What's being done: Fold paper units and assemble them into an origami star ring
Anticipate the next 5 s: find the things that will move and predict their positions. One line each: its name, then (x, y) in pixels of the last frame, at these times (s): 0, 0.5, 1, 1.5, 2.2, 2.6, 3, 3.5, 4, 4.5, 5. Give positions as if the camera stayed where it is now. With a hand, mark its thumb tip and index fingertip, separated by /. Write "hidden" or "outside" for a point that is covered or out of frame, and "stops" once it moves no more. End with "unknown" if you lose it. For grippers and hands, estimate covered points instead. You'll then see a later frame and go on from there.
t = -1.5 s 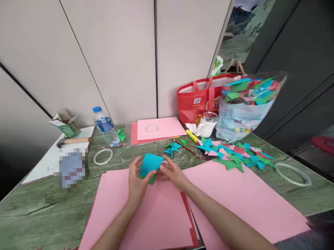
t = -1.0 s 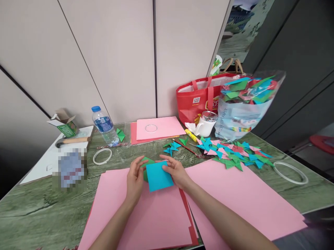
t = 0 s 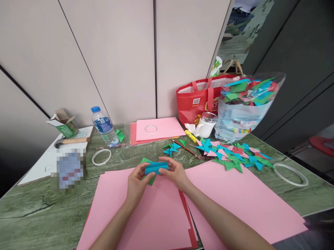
left hand: (154, 172)/(150, 163) (154, 171)/(153, 164) (155, 172)/(154, 167) (154, 172)/(154, 167) (153, 170)/(155, 167) (153, 170)/(154, 167) (153, 169)/(154, 168) (153, 170)/(155, 167) (155, 172)/(155, 169) (161, 177)/(159, 176) (161, 178)/(158, 176)
right hand: (160, 170)/(160, 158) (160, 170)/(159, 164) (159, 169)/(157, 165) (159, 169)/(158, 165) (159, 169)/(158, 165) (160, 168)/(159, 166) (160, 168)/(158, 166) (160, 169)/(157, 165) (159, 168)/(158, 170) stops

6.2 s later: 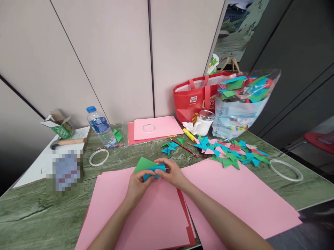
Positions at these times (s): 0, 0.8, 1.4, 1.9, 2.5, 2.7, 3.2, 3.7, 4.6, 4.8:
left hand: (156, 177)/(156, 175) (155, 176)/(155, 172) (155, 175)/(153, 171) (155, 174)/(153, 169) (155, 175)/(154, 169) (155, 174)/(153, 169) (155, 176)/(154, 170) (155, 177)/(153, 164) (152, 175)/(146, 158) (152, 176)/(146, 159)
right hand: (156, 172)/(154, 163) (155, 177)/(155, 164) (156, 175)/(156, 163) (158, 174)/(156, 161) (161, 169)/(157, 160) (163, 168)/(157, 160) (156, 172)/(156, 161) (156, 172)/(154, 164) (159, 168)/(157, 158) (159, 168)/(157, 158)

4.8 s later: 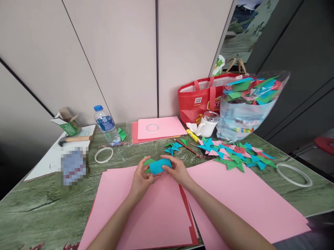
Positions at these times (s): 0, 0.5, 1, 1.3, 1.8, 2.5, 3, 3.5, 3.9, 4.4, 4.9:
blue paper square: (159, 166) (162, 160) (153, 166) (152, 166) (143, 164) (134, 170) (130, 169) (153, 161) (155, 163) (161, 164) (156, 163)
green paper square: (148, 164) (148, 164) (148, 164) (148, 164) (148, 164) (144, 178) (141, 179) (132, 176) stops
stack of large pink and red sheets: (142, 208) (142, 208) (142, 208) (142, 208) (142, 208) (134, 219) (137, 231) (135, 221) stops
left hand: (156, 174)/(150, 158) (153, 167)/(146, 158) (154, 167)/(149, 160) (156, 169)/(148, 159) (139, 166)/(136, 157) (131, 169)/(128, 161) (127, 170)/(123, 161) (151, 163)/(146, 153) (155, 164)/(151, 155) (158, 163)/(158, 164) (154, 162)/(155, 160)
right hand: (162, 166)/(160, 157) (166, 161)/(167, 156) (157, 178)/(154, 165) (158, 174)/(156, 162) (165, 167)/(161, 159) (159, 174)/(155, 167) (157, 179)/(155, 174) (167, 164)/(163, 161) (157, 172)/(156, 159) (166, 161)/(167, 154) (160, 173)/(158, 166)

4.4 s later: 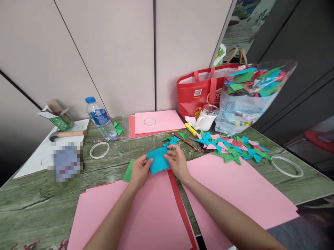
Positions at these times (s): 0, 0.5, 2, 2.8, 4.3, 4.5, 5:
left hand: (156, 159)/(156, 159) (152, 158)/(152, 155) (160, 162)/(159, 160) (160, 163)/(159, 161) (161, 164)/(160, 163) (161, 165)/(160, 162) (161, 167)/(161, 158)
right hand: (164, 156)/(165, 149) (158, 168)/(156, 161) (160, 161)/(160, 154) (161, 160)/(161, 156) (161, 160)/(162, 158) (161, 160)/(162, 158) (161, 160)/(164, 154)

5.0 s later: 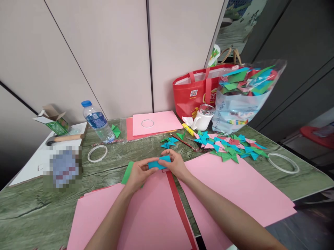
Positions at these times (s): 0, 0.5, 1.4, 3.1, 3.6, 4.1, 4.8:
right hand: (159, 161)/(162, 155) (162, 156)/(162, 156) (158, 165)/(160, 153) (157, 167)/(161, 160) (158, 166)/(158, 162) (156, 166)/(159, 162) (159, 165)/(160, 158)

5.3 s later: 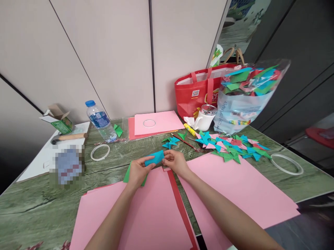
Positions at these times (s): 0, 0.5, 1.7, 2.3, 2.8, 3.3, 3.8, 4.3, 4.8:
blue paper square: (156, 158) (155, 158) (156, 158) (161, 155) (155, 159) (155, 158) (163, 160) (161, 159) (159, 158)
left hand: (157, 163)/(155, 158) (157, 162)/(154, 157) (154, 162)/(153, 153) (155, 157)/(153, 153) (153, 158)/(150, 152) (154, 160)/(152, 151) (153, 164)/(162, 157) (157, 167)/(164, 166) (157, 165)/(155, 156)
right hand: (162, 160)/(163, 156) (164, 158)/(162, 153) (161, 158)/(159, 156) (164, 157)/(163, 156) (156, 168)/(158, 157) (157, 165)/(159, 152) (162, 160)/(164, 153) (164, 154)/(161, 154) (161, 159)/(159, 155)

